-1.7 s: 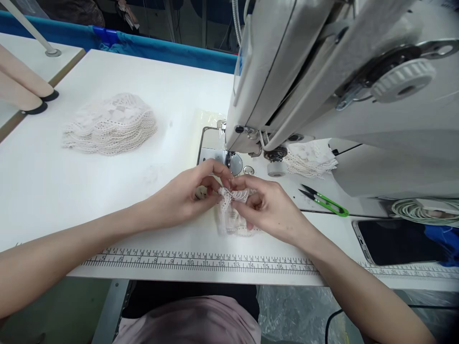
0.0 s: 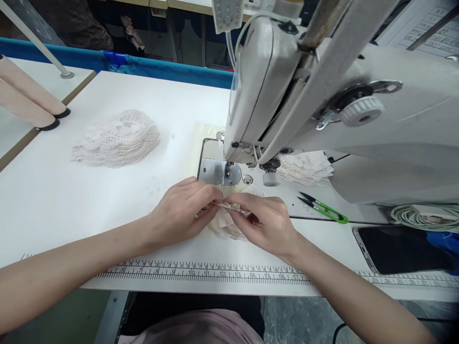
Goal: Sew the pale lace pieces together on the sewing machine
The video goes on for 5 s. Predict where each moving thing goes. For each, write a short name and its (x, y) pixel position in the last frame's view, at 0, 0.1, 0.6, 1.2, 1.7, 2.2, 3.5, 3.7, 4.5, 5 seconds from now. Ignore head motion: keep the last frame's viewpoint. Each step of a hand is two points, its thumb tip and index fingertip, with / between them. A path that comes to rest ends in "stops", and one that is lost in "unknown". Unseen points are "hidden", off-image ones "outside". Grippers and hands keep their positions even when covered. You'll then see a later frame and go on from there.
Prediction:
pale lace piece: (230, 218) (229, 220) (237, 216) (237, 211) (233, 204) (233, 193) (238, 188) (241, 180) (234, 186) (234, 184)
left hand: (216, 200)/(219, 204) (217, 202)/(221, 203) (221, 206)/(231, 209) (222, 197)/(224, 188) (224, 208)/(230, 195) (226, 203)/(229, 185) (218, 194)/(232, 183) (226, 183)/(229, 182) (222, 205)/(230, 192) (221, 200)/(230, 187)
right hand: (235, 207)/(225, 203) (236, 206)/(225, 206) (234, 221)/(229, 233) (231, 186)/(226, 187) (238, 191)/(228, 187) (234, 188)/(233, 176) (241, 192)/(235, 185) (245, 183)/(236, 181) (241, 198)/(230, 195) (241, 193)/(230, 191)

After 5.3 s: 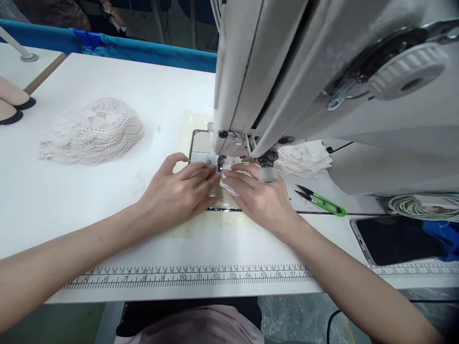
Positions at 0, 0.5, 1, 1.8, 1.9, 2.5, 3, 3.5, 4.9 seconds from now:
pale lace piece: (229, 179) (229, 169) (226, 167) (227, 167) (227, 172) (230, 188) (203, 172) (194, 162) (212, 176)
left hand: (215, 193)/(223, 177) (216, 193)/(219, 181) (218, 187)/(217, 176) (216, 184)/(221, 172) (217, 187)/(223, 176) (209, 192)/(217, 183) (212, 186)/(215, 161) (217, 199)/(222, 182) (221, 177)/(219, 168)
right hand: (235, 184)/(225, 182) (227, 193)/(223, 181) (225, 191)/(222, 177) (228, 187)/(224, 175) (235, 180)/(227, 172) (258, 177)/(236, 174) (244, 188)/(223, 185) (245, 185)/(225, 184) (229, 171)/(227, 173)

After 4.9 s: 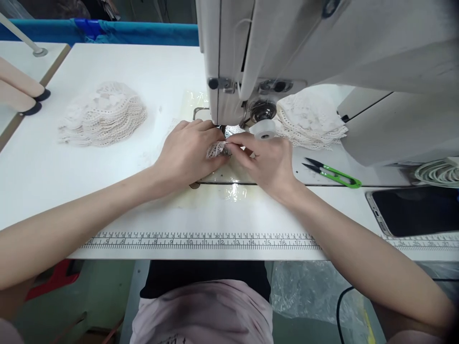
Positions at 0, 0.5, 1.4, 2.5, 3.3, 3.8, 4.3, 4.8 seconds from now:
pale lace piece: (214, 150) (214, 147) (191, 142) (186, 134) (193, 127) (192, 124) (188, 120) (185, 142)
left hand: (223, 151)/(221, 143) (223, 148)/(220, 150) (212, 170)/(223, 159) (213, 162)/(225, 155) (214, 161)/(226, 153) (214, 162)/(221, 149) (211, 153)/(217, 139) (174, 141)/(173, 156)
right hand: (229, 142)/(229, 147) (229, 142)/(228, 148) (228, 168)/(224, 164) (229, 163)/(226, 157) (229, 158)/(226, 152) (228, 157)/(226, 151) (231, 157)/(229, 149) (203, 183)/(193, 132)

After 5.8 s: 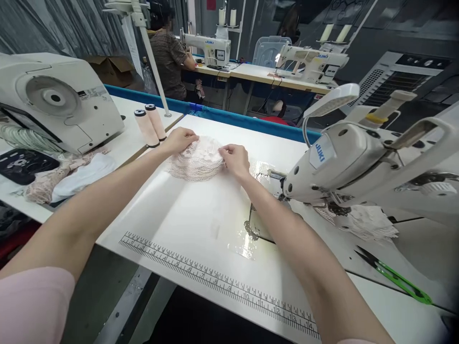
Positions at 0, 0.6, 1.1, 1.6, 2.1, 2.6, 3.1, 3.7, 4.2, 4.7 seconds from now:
small bunch of pale lace pieces: hidden hidden hidden (335, 209) (342, 215) (301, 269) (298, 267) (250, 241) (245, 251) (237, 238)
pale lace piece: hidden hidden hidden hidden hidden hidden hidden hidden (236, 226) (164, 182)
left hand: (199, 136)/(196, 143) (198, 143)/(197, 139) (272, 218)/(276, 214) (282, 227)/(291, 224) (286, 236)/(303, 227) (298, 243)/(287, 235) (293, 233)/(286, 234) (243, 256)/(245, 250) (240, 231)/(235, 237) (168, 183)/(180, 176)
right hand: (220, 147)/(219, 152) (235, 197)/(228, 192) (377, 215)/(368, 210) (347, 203)/(347, 208) (348, 216)/(345, 221) (343, 257)/(337, 265) (333, 263)/(325, 259) (289, 252)/(276, 250) (287, 253)/(275, 243) (274, 225)/(273, 222)

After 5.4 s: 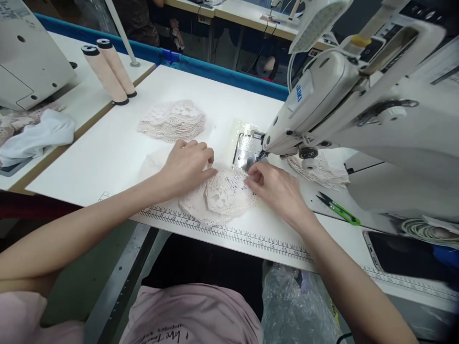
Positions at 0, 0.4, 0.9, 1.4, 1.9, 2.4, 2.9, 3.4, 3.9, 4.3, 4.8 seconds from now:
small bunch of pale lace pieces: (221, 196) (220, 192) (212, 195) (287, 214) (333, 166) (327, 168) (317, 161) hidden hidden hidden hidden
pale lace piece: (154, 167) (154, 167) (154, 167) (154, 167) (154, 167) (154, 167) (159, 171) (212, 190) (213, 207) (207, 210) (220, 215)
left hand: (217, 167)/(210, 166) (214, 158)/(209, 163) (207, 177)/(198, 170) (283, 210)/(270, 202) (337, 139)/(342, 143) unknown
right hand: (252, 179)/(251, 179) (256, 178)/(255, 178) (244, 178)/(242, 178) (335, 197)/(339, 197) (358, 165)/(346, 155) (354, 170)/(341, 164) (305, 162)/(312, 153) (301, 180)/(301, 167) (250, 190)/(245, 181) (246, 220)/(248, 186) (283, 201)/(270, 217)

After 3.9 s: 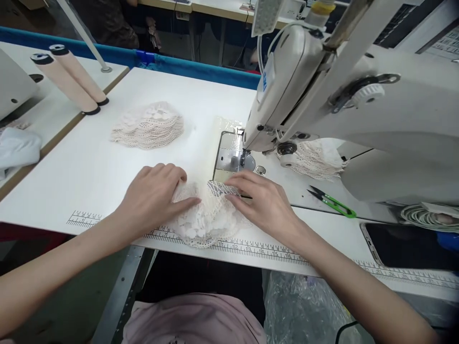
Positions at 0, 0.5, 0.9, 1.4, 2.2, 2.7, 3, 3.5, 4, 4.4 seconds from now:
pale lace piece: (203, 212) (196, 216) (210, 221) (226, 219) (227, 220) (227, 220) (227, 221) (227, 220) (234, 219) (233, 210)
left hand: (200, 196)/(187, 186) (229, 191)/(224, 175) (231, 206)/(236, 180) (258, 205)/(249, 199) (246, 184)/(246, 184) (245, 185)/(246, 184) (246, 184)/(246, 185) (246, 188)/(242, 189) (246, 190)/(251, 197) (237, 182)/(237, 168)
right hand: (231, 194)/(226, 185) (220, 233)/(224, 192) (256, 210)/(244, 228) (262, 222)/(256, 192) (256, 186)/(255, 183) (256, 188)/(254, 182) (256, 189)/(254, 182) (261, 189)/(251, 187) (266, 205)/(260, 214) (248, 176)/(245, 181)

